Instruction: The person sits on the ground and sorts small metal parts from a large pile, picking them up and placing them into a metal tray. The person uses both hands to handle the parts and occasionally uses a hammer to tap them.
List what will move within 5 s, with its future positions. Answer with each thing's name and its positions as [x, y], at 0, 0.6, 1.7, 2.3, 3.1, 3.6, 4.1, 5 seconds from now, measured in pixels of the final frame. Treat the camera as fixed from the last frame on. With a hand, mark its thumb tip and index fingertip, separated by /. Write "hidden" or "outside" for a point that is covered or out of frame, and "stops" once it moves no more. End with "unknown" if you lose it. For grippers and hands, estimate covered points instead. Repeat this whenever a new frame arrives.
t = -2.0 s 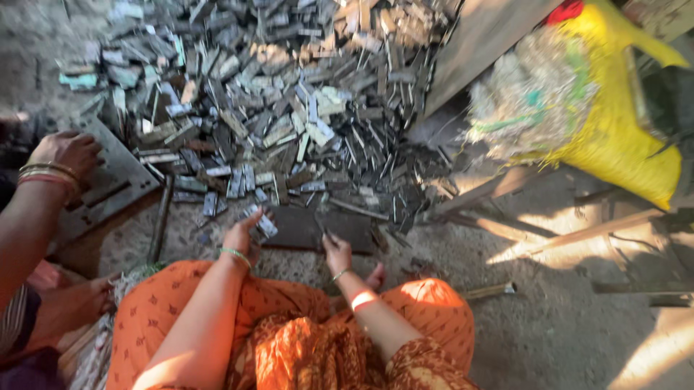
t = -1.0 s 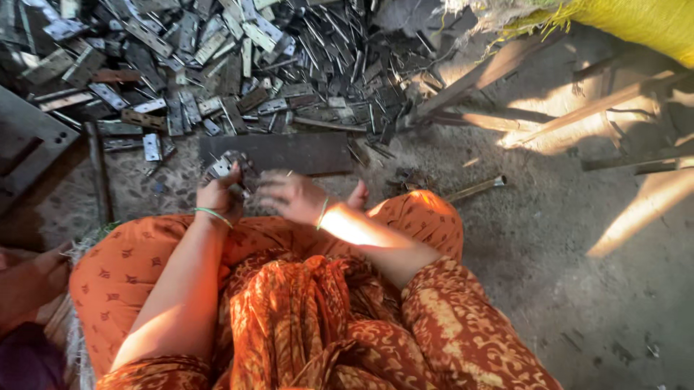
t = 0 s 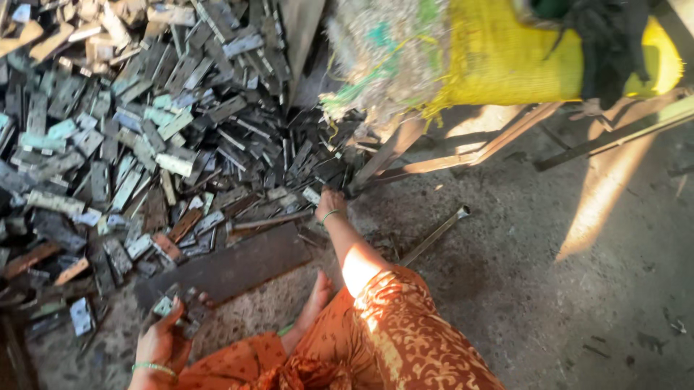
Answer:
stack of metal hinges: [178, 312] [169, 312] [166, 341] [160, 362] [164, 374] [170, 373] [164, 369] [167, 351]
metal hinge: [313, 197] [234, 240] [245, 286] [250, 303] [221, 350] [221, 358] [221, 339] hidden
left hand: [179, 302]/[181, 295] [171, 288]/[171, 278] [181, 307]/[173, 300] [182, 339]/[178, 326] [194, 362]/[169, 348] [202, 363]/[175, 347] [189, 359]/[171, 340] [179, 338]/[172, 324]
right hand: [323, 202]/[324, 191] [253, 243]/[245, 242] [252, 282]/[257, 286] [243, 298]/[251, 297] [220, 352]/[215, 344] [226, 351]/[223, 343] [225, 332]/[223, 332] [196, 380]/[188, 360]

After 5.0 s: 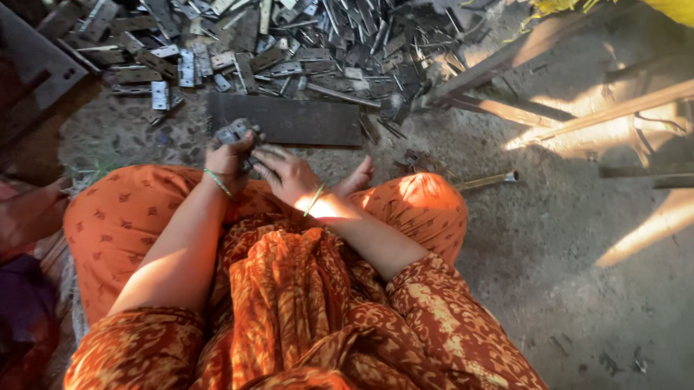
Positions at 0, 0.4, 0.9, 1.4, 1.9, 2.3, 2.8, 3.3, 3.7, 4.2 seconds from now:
stack of metal hinges: [239, 140] [239, 128] [233, 115] [233, 116] [224, 128] [231, 133] [235, 128] [232, 130] stops
metal hinge: hidden hidden [405, 94] [376, 81] [310, 120] [304, 132] [265, 126] hidden hidden hidden
left hand: [252, 133]/[249, 120] [253, 123]/[247, 116] [242, 107]/[236, 104] [238, 102]/[242, 98] [225, 110]/[237, 114] [241, 117]/[244, 118] [253, 122]/[249, 115] [237, 117]/[238, 101] [249, 124]/[246, 120] [238, 118]/[242, 114]
right hand: [259, 168]/[257, 150] [389, 85]/[394, 82] [391, 99]/[416, 100] [382, 72]/[377, 71] [310, 119]/[310, 121] [305, 127]/[311, 121] [273, 127]/[275, 126] [353, 101]/[361, 94] [379, 122]/[381, 118] [369, 126]/[377, 117]

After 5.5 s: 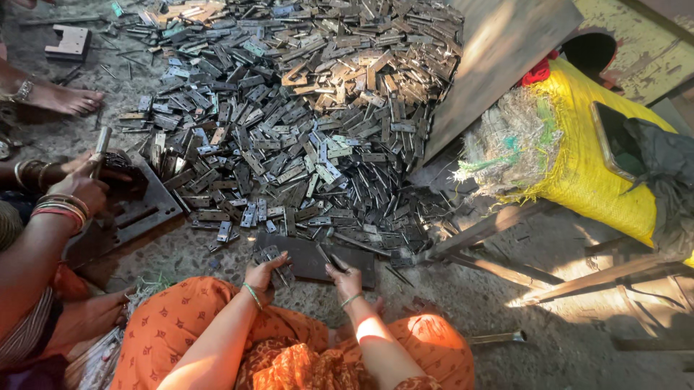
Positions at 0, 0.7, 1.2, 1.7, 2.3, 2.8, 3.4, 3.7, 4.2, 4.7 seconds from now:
metal hinge: [331, 259] [332, 280] [322, 269] [308, 268] [311, 277] [303, 268] [304, 267] [293, 261] hidden hidden
left hand: [284, 254]/[283, 255] [282, 257]/[278, 253] [290, 263]/[280, 254] [294, 266]/[283, 254] [296, 263]/[280, 251] [294, 264]/[282, 250] [288, 258]/[280, 248] [278, 249]/[277, 247] [285, 253]/[281, 248] [276, 246]/[274, 246]
right hand: [328, 265]/[329, 257] [328, 278]/[331, 276] [324, 272]/[323, 269] [310, 274]/[308, 268] [307, 274]/[302, 275] [313, 270]/[306, 278] [311, 272]/[308, 272] [298, 270]/[301, 258] [315, 283]/[312, 272] [402, 265]/[407, 261]

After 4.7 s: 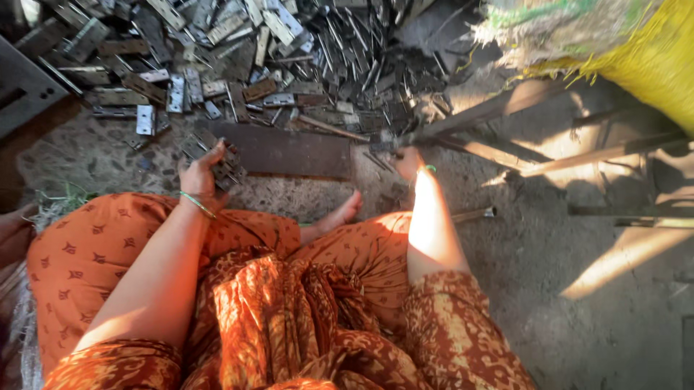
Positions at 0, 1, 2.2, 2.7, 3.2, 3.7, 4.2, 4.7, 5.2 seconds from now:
metal hinge: hidden [387, 135] [295, 172] [288, 162] [277, 166] [281, 157] [279, 165] [251, 171] [258, 178]
left hand: [217, 147]/[215, 146] [229, 141]/[195, 146] [230, 154]/[223, 146] [228, 160]/[223, 152] [224, 156]/[214, 155] [224, 155]/[220, 152] [231, 160]/[223, 155] [245, 170]/[228, 159] [246, 182]/[223, 159]
right hand: [384, 157]/[390, 150] [386, 154]/[389, 147] [296, 169]/[295, 161] [288, 168]/[287, 168] [283, 170]/[280, 168] [285, 171]/[288, 162] [285, 171]/[288, 166] [263, 183]/[261, 180] [268, 184]/[262, 173]

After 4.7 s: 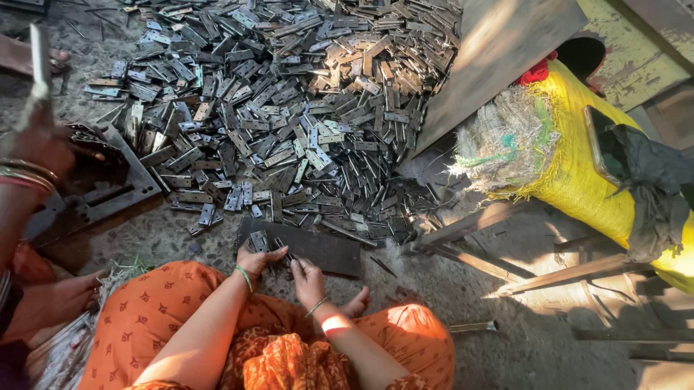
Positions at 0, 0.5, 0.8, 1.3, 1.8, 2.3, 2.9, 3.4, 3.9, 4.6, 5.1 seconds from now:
stack of metal hinges: [262, 245] [262, 250] [261, 250] [260, 246] [259, 242] [274, 232] [266, 228] [262, 228] [260, 227] [250, 239] [253, 242]
metal hinge: hidden hidden hidden hidden hidden hidden hidden hidden [393, 220] [304, 260] [307, 255]
left hand: [284, 249]/[272, 241] [284, 258]/[269, 240] [283, 257]/[271, 235] [279, 246]/[268, 230] [276, 234]/[277, 234] [285, 237]/[282, 223] [279, 223]/[272, 211] [268, 218]/[271, 221] [270, 219]/[272, 220] [264, 228]/[268, 229] [262, 234]/[267, 232]
right hand: [294, 262]/[292, 261] [297, 265]/[293, 256] [305, 258]/[299, 260] [312, 252]/[307, 254] [281, 260]/[281, 244] [386, 245]/[381, 228] [377, 249]/[381, 235] [378, 249]/[382, 237] [391, 229]/[395, 220] [302, 267]/[310, 257] [313, 252]/[308, 254]

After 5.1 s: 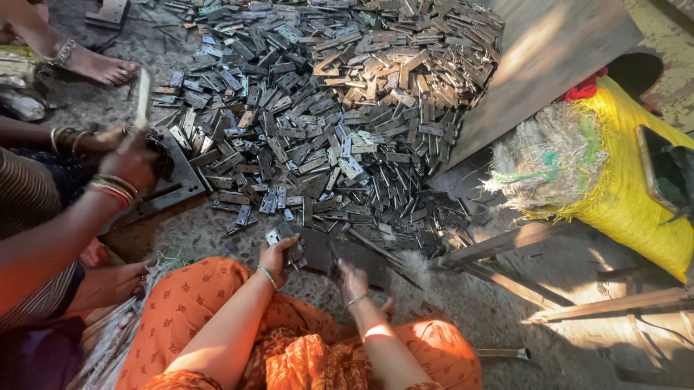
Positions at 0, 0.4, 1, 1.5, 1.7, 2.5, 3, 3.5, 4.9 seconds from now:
metal hinge: [335, 261] [336, 272] [335, 276] [323, 261] [314, 268] [321, 268] [325, 241] [344, 226] [320, 254]
left hand: [293, 237]/[299, 235] [294, 237]/[298, 235] [294, 242]/[292, 237] [308, 250]/[289, 237] [312, 252]/[286, 233] [315, 255]/[287, 232] [309, 246]/[296, 232] [305, 232]/[293, 227] [317, 249]/[307, 235]
right hand: [340, 259]/[336, 260] [341, 263]/[337, 265] [340, 266]/[339, 272] [335, 263]/[332, 263] [325, 266]/[320, 266] [324, 265]/[323, 267] [335, 252]/[332, 247] [347, 234]/[344, 235] [327, 261]/[326, 258]

